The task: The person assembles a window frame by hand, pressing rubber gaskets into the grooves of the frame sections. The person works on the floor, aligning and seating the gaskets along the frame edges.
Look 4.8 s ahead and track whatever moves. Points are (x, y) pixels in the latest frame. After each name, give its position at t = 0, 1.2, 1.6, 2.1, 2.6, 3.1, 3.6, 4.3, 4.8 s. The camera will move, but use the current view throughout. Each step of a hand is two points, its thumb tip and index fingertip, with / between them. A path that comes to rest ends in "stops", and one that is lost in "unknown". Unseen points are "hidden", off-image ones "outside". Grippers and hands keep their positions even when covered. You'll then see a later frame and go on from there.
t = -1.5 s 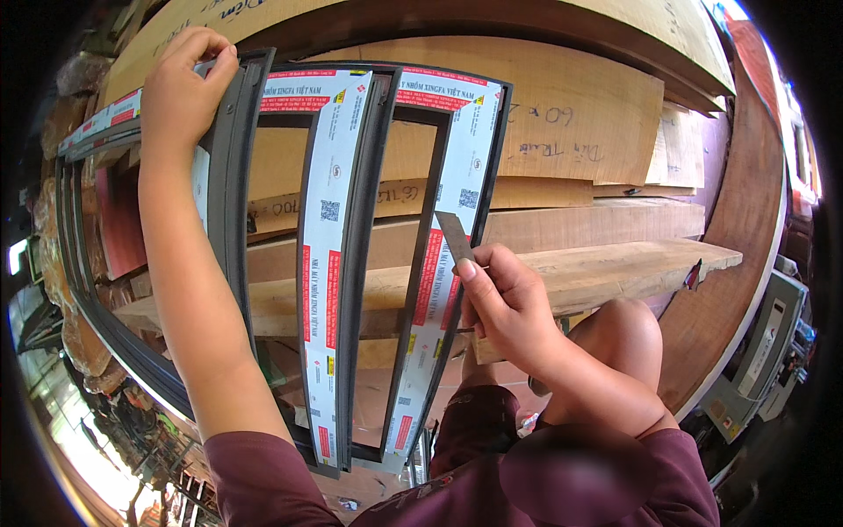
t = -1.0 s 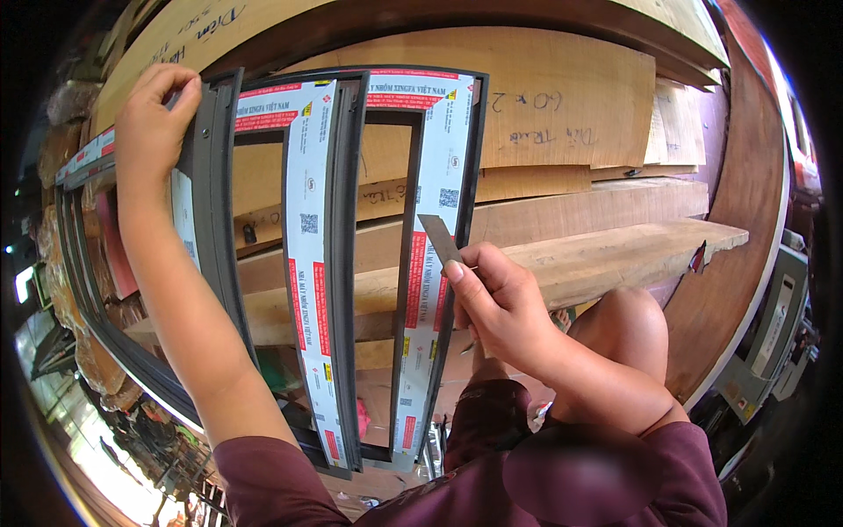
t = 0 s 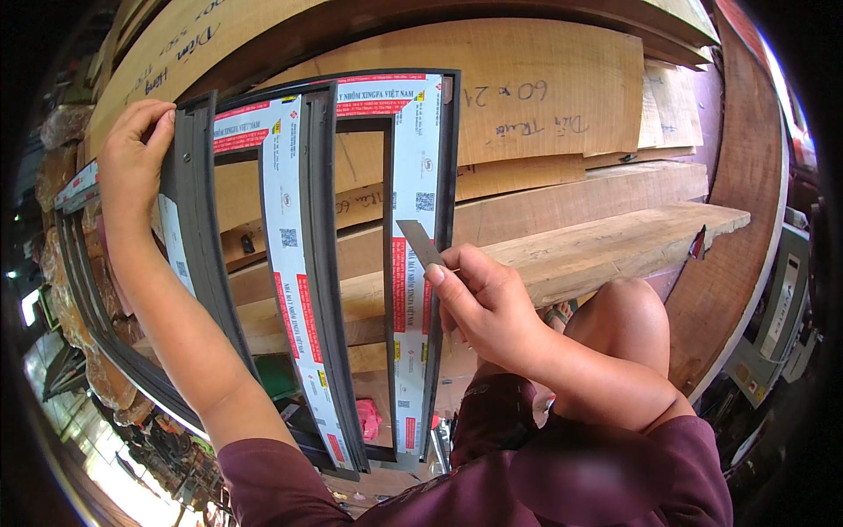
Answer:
left hand: (167, 113)/(162, 110) (167, 106)/(161, 107) (144, 111)/(143, 114) (166, 100)/(157, 110) (169, 101)/(157, 118) (167, 103)/(158, 118) (166, 101)/(153, 124) (164, 111)/(153, 135) (121, 134)/(132, 148)

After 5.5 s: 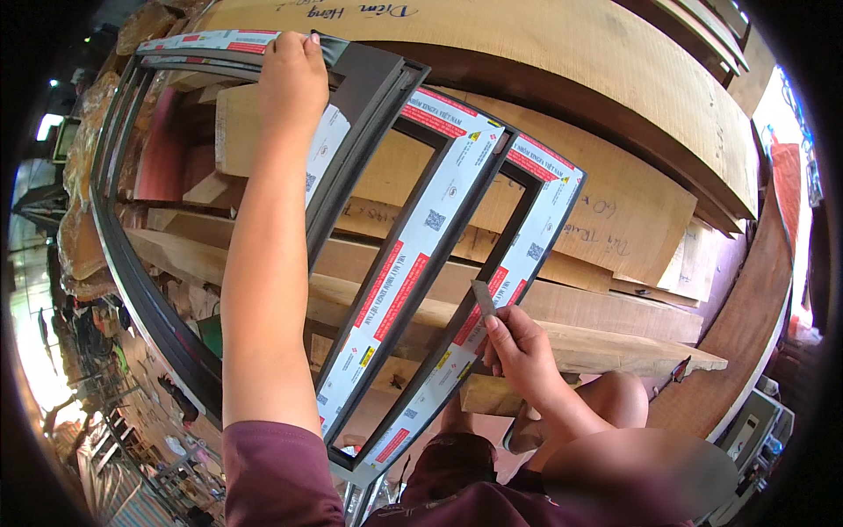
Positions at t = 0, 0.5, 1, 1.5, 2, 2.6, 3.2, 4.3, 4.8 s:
flat metal blade: (483, 299) (484, 302) (400, 75) (341, 29) (341, 31) (335, 34) (323, 27) (557, 316) (653, 244)
piece of protective film: (324, 46) (343, 40) (318, 41) (310, 35) (319, 30) (322, 33) (256, 38) (485, 139) (548, 361)
left hand: (316, 34)/(303, 42) (341, 40)/(332, 36) (329, 38)/(314, 34) (317, 35)/(310, 35) (323, 33)/(314, 25) (322, 38)/(315, 28) (272, 25)/(272, 35) (494, 154)/(470, 125) (537, 328)/(561, 292)
right hand: (489, 321)/(485, 330) (489, 322)/(483, 330) (404, 112)/(421, 78) (336, 37)/(342, 29) (334, 42)/(333, 32) (326, 46)/(326, 45) (327, 35)/(340, 15) (559, 336)/(572, 299) (642, 269)/(651, 242)

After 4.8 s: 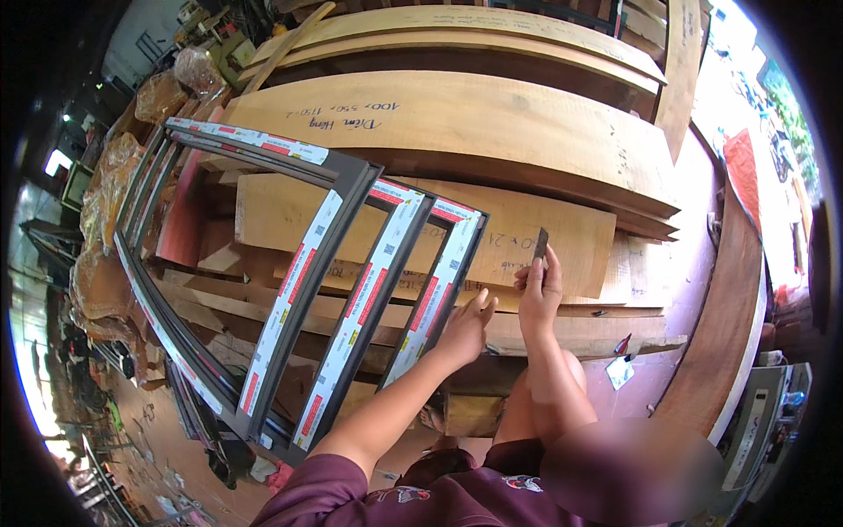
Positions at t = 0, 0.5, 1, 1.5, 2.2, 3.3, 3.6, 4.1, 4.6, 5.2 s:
flat metal blade: (541, 245) (532, 240) (518, 246) (511, 252) (504, 255) (502, 257) (501, 254) (508, 251) (532, 244) (573, 292)
piece of protective film: (452, 211) (452, 211) (452, 211) (452, 211) (452, 211) hidden hidden (472, 218) (471, 218) (462, 202)
left hand: (478, 328)/(490, 298) (483, 360)/(494, 335) (478, 232)/(478, 212) (479, 228)/(479, 215) (478, 227)/(479, 214) (472, 226)/(475, 214) (474, 224)/(477, 212) (470, 220)/(468, 213) (472, 219)/(471, 211) (464, 205)/(461, 201)
right hand: (535, 262)/(542, 245) (529, 255)/(528, 243) (519, 259)/(516, 250) (515, 263)/(509, 255) (510, 266)/(501, 259) (507, 266)/(497, 260) (508, 264)/(498, 259) (512, 261)/(501, 255) (538, 255)/(529, 249) (574, 301)/(576, 300)

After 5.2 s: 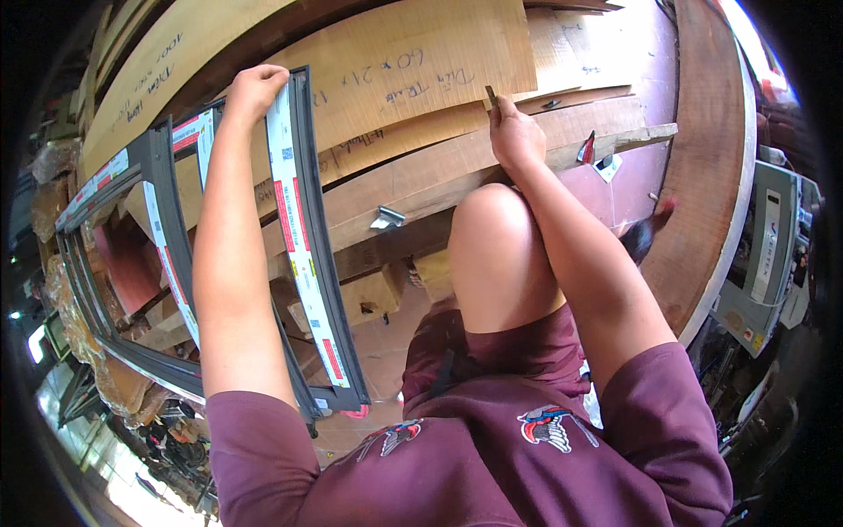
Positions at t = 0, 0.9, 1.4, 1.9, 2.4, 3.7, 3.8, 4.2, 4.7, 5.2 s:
piece of protective film: (277, 74) (278, 74) (281, 74) (281, 77) (281, 81) (285, 80) (280, 79) (268, 88) (255, 98) (256, 91)
left hand: (287, 73)/(286, 70) (280, 73)/(284, 72) (285, 70)/(287, 69) (287, 68)/(282, 69) (284, 74)/(281, 75) (290, 74)/(278, 84) (289, 73)/(278, 84) (286, 77)/(277, 82) (251, 92)/(240, 102) (259, 88)/(246, 98)
right hand: (497, 109)/(502, 104) (497, 108)/(502, 106) (500, 108)/(505, 113) (502, 109)/(507, 107) (501, 111)/(506, 108) (502, 114)/(506, 119) stops

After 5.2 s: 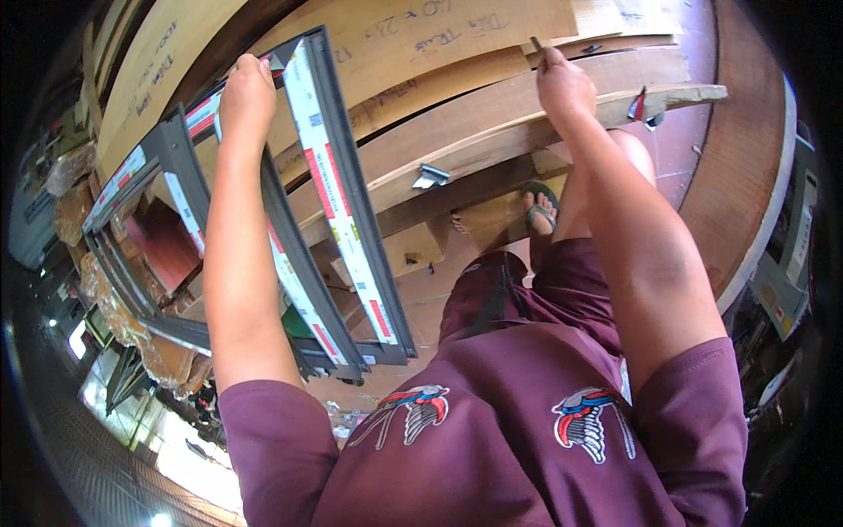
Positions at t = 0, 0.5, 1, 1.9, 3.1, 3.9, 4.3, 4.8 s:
flat metal blade: (537, 46) (534, 47) (543, 44) (263, 54) (247, 68) (258, 74) (286, 71) (287, 71)
piece of protective film: (266, 62) (264, 63) (249, 70) (231, 73) (228, 73) (194, 78) (164, 84) (190, 69)
left hand: (268, 58)/(256, 71) (273, 65)/(253, 73) (243, 57)/(240, 60) (226, 66)/(216, 55) (217, 71)/(210, 65) (170, 94)/(184, 79) (179, 90)/(171, 79) (222, 69)/(202, 68)
right hand: (545, 58)/(548, 63) (543, 61)/(545, 63) (548, 54)/(555, 54) (274, 58)/(272, 44) (261, 69)/(254, 68) (272, 77)/(269, 71) (301, 79)/(292, 62) (305, 79)/(294, 63)

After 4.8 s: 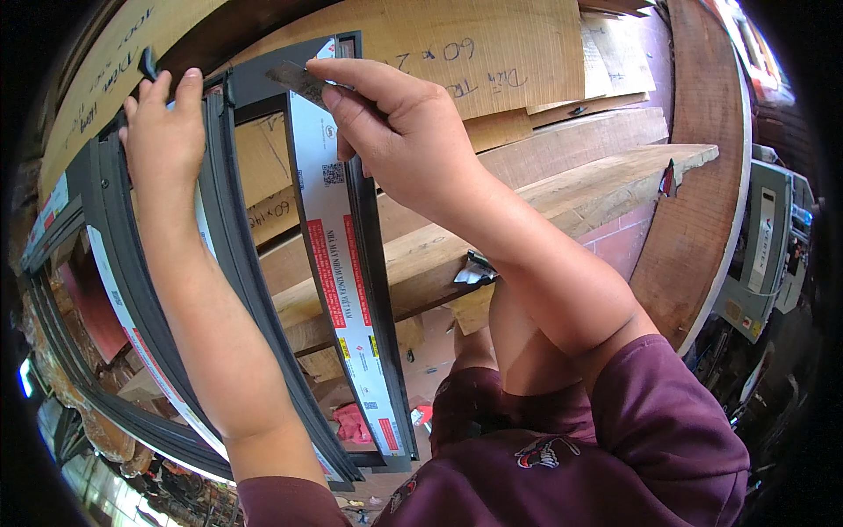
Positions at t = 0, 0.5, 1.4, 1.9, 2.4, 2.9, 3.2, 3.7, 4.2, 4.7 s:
flat metal blade: (300, 82) (298, 79) (295, 92) (298, 90) (310, 83) (303, 86) (303, 88) (332, 54) (343, 50) (373, 29)
piece of protective film: (148, 63) (181, 50) (186, 108) (186, 108) (177, 102) hidden hidden hidden hidden hidden
left hand: (189, 73)/(162, 71) (206, 62)/(191, 43) (165, 72)/(144, 42) (151, 81)/(134, 75) (178, 133)/(153, 94) (192, 104)/(155, 50) (238, 115)/(211, 71) (248, 128)/(236, 73) (252, 127)/(242, 76) (252, 113)/(241, 67)
right hand: (330, 100)/(313, 72) (333, 91)/(315, 68) (325, 100)/(309, 80) (328, 100)/(312, 78) (339, 94)/(323, 78) (333, 95)/(317, 75) (335, 97)/(320, 79) (360, 69)/(342, 58) (366, 60)/(350, 47) (393, 40)/(376, 31)

